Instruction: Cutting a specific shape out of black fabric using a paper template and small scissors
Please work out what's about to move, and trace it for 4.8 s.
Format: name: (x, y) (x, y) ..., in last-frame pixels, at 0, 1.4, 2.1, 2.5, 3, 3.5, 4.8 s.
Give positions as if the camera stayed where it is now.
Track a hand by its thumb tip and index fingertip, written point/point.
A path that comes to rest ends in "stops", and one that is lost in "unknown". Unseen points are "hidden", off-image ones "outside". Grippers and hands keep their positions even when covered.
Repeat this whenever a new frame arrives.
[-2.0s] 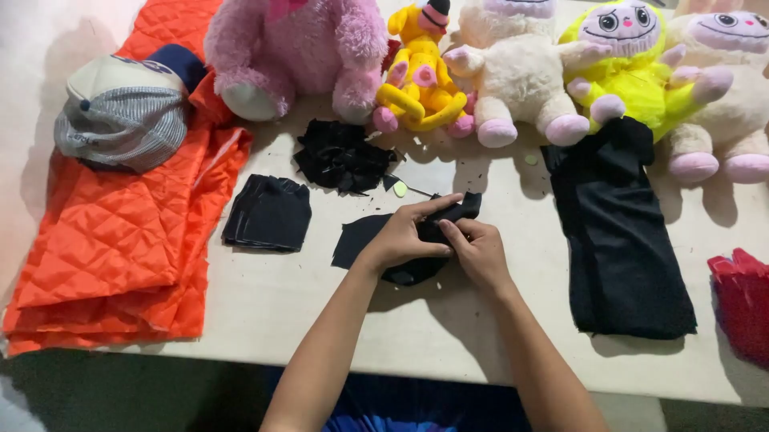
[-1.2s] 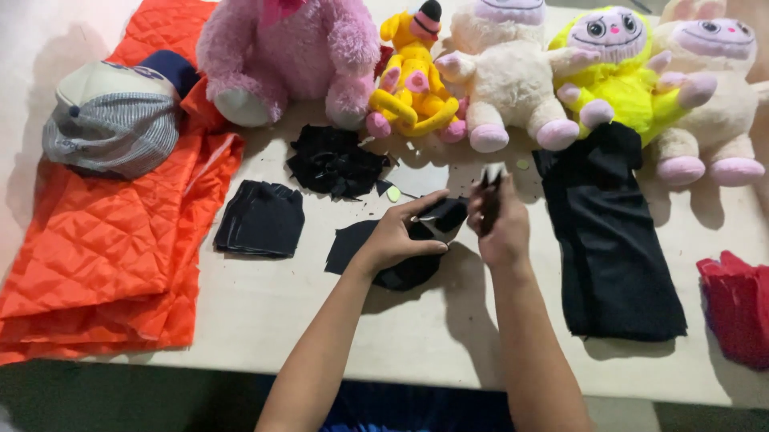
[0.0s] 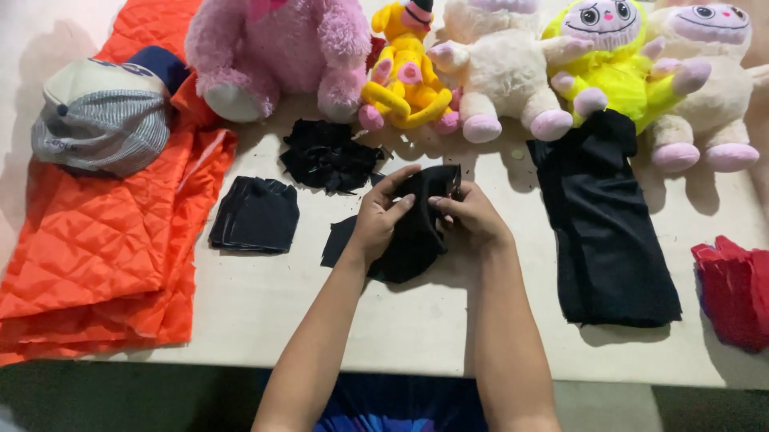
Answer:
small black scissors: (457, 188) (511, 158) (418, 219) (468, 199) (514, 194) (513, 178) (455, 216)
black fabric strip: (367, 250) (391, 247) (386, 249) (398, 240) (391, 235) (391, 234) (401, 235)
black fabric rectangle: (423, 218) (472, 188) (472, 183) (472, 183) (468, 196) (470, 189) (467, 176)
left hand: (415, 195)/(415, 163) (414, 192)/(411, 169) (389, 177)/(392, 167) (425, 213)/(416, 218) (408, 193)/(400, 201) (412, 197)/(402, 203) (406, 197)/(418, 196)
right hand: (427, 202)/(433, 203) (488, 167)/(498, 169) (419, 227)/(416, 212) (446, 198)/(453, 194) (496, 187)/(507, 193) (504, 174)/(512, 172) (428, 217)/(438, 227)

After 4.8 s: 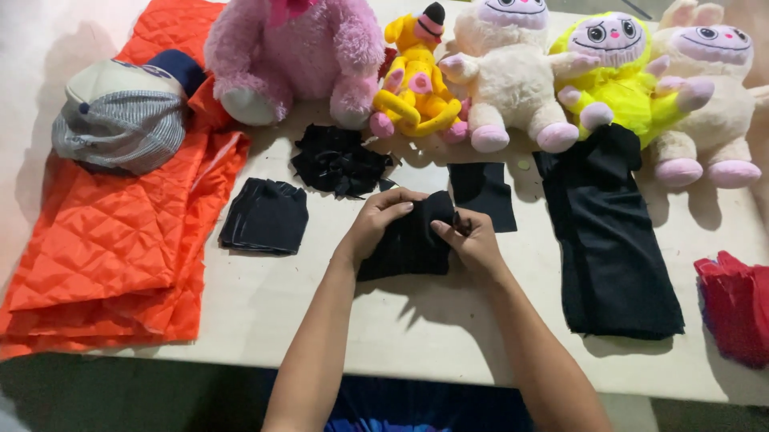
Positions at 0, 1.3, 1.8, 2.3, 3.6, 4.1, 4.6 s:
small black scissors: (461, 223) (531, 195) (518, 201) (496, 209) (459, 221) stops
black fabric strip: (408, 240) (440, 201) (447, 233) (433, 232) (425, 212) (422, 212) (418, 211)
left hand: (415, 203)/(427, 202) (381, 179)/(393, 165) (426, 206)/(446, 218) (433, 220)/(434, 224) (410, 198)/(421, 181) (414, 197)/(427, 186) (411, 191)/(414, 180)
right hand: (435, 224)/(444, 234) (499, 180)/(497, 185) (482, 199)/(474, 190) (473, 195)/(490, 169) (438, 215)/(436, 201) (434, 217)/(435, 198) (434, 215)/(438, 214)

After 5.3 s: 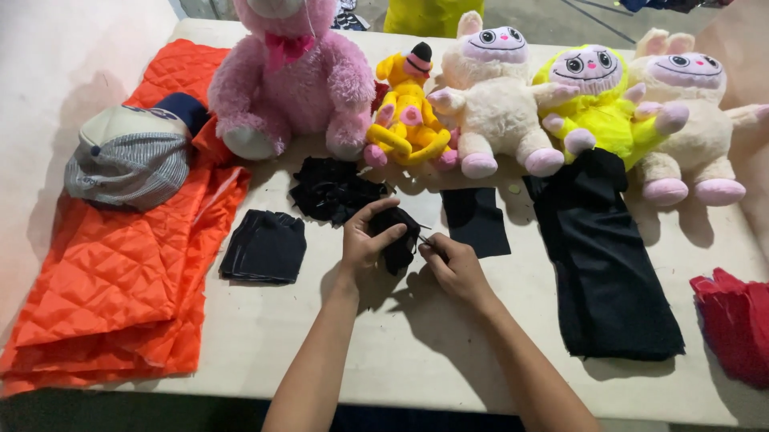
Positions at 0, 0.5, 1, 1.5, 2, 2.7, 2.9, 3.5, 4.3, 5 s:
left hand: (407, 227)/(394, 199) (409, 229)/(395, 194) (405, 233)/(396, 193) (413, 238)/(406, 195) (413, 240)/(406, 195) (410, 234)/(400, 193) (412, 235)/(401, 193) (416, 243)/(405, 193) (422, 247)/(406, 189) (429, 260)/(418, 196)
right hand: (426, 247)/(422, 254) (438, 228)/(429, 253) (431, 235)/(420, 247) stops

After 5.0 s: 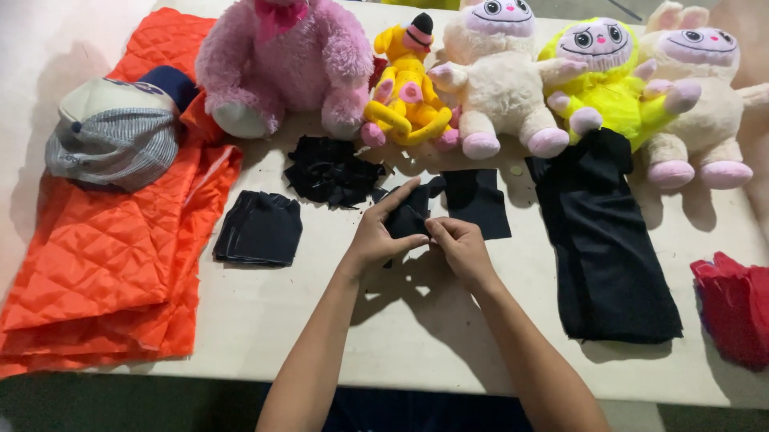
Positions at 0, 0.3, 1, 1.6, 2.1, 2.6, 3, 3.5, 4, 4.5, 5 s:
small black scissors: (427, 222) (426, 221) (432, 223) (437, 222) (456, 212) (467, 209) (470, 210) (434, 222) (433, 218) (436, 225) (427, 226)
black fabric strip: (408, 214) (409, 214) (415, 220) (419, 223) (419, 218) (413, 232) (405, 224) (405, 224) (402, 220) (414, 231) (412, 227)
left hand: (431, 244)/(420, 178) (429, 243)/(419, 178) (435, 252)/(430, 187) (436, 253)/(433, 186) (437, 252)/(426, 184) (412, 217)/(420, 198) (410, 216)/(409, 189) (410, 217)/(408, 186) (404, 211)/(402, 183) (423, 234)/(425, 197) (420, 231)/(414, 184)
right hand: (431, 221)/(420, 230) (432, 224)/(421, 237) (436, 221)/(427, 236) (438, 219)/(429, 234) (446, 212)/(439, 216) (443, 214)/(444, 209) (465, 210)/(460, 206) (443, 220)/(428, 228) (446, 210)/(439, 232) (435, 218)/(434, 244) (433, 221)/(428, 242)

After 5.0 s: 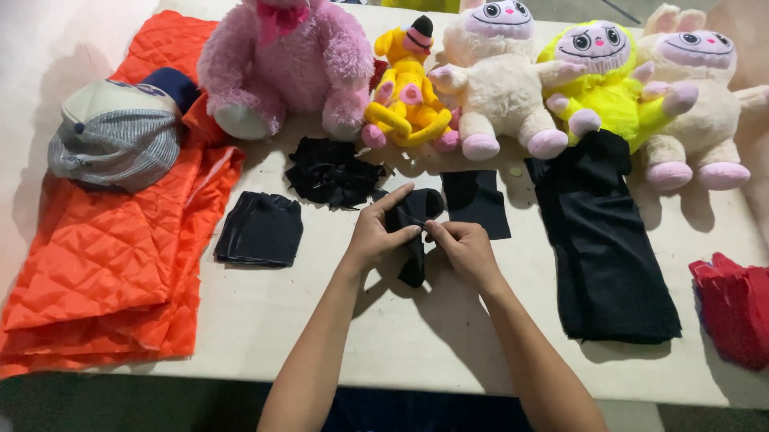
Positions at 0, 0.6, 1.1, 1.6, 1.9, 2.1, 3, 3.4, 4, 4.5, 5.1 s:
left hand: (420, 232)/(414, 185) (423, 239)/(415, 183) (426, 240)/(419, 184) (427, 241)/(420, 184) (429, 244)/(424, 186) (429, 244)/(422, 184) (434, 252)/(429, 189) (437, 256)/(433, 192) (426, 234)/(431, 205) (433, 242)/(437, 210) (433, 252)/(439, 209)

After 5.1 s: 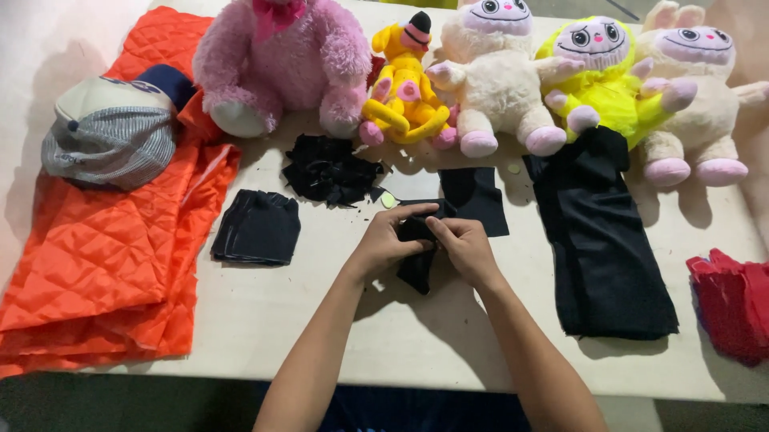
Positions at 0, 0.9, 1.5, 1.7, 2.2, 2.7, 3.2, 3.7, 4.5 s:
small black scissors: hidden (455, 200) (472, 197) (449, 206) (470, 215) (457, 225) (464, 222) (496, 200) hidden
black fabric strip: (417, 238) (421, 240) (402, 269) (393, 271) (387, 272) (388, 272) (387, 275) (388, 266) (395, 264)
black fabric rectangle: hidden hidden (439, 219) (441, 237) (430, 221) (428, 226) (428, 243) (462, 204) (468, 204)
left hand: (431, 249)/(437, 206) (432, 255)/(435, 204) (426, 251)/(426, 171) (430, 233)/(438, 192) (403, 204)/(417, 184) (405, 207)/(411, 181) (419, 218)/(415, 177) (411, 210)/(401, 174) (412, 217)/(408, 220)
right hand: (433, 220)/(434, 244) (454, 200)/(444, 197) (457, 201)/(453, 203) (446, 198)/(445, 228) (434, 216)/(440, 218) (425, 235)/(437, 234) (429, 231)/(433, 229) (478, 199)/(483, 200) (493, 194)/(515, 170)

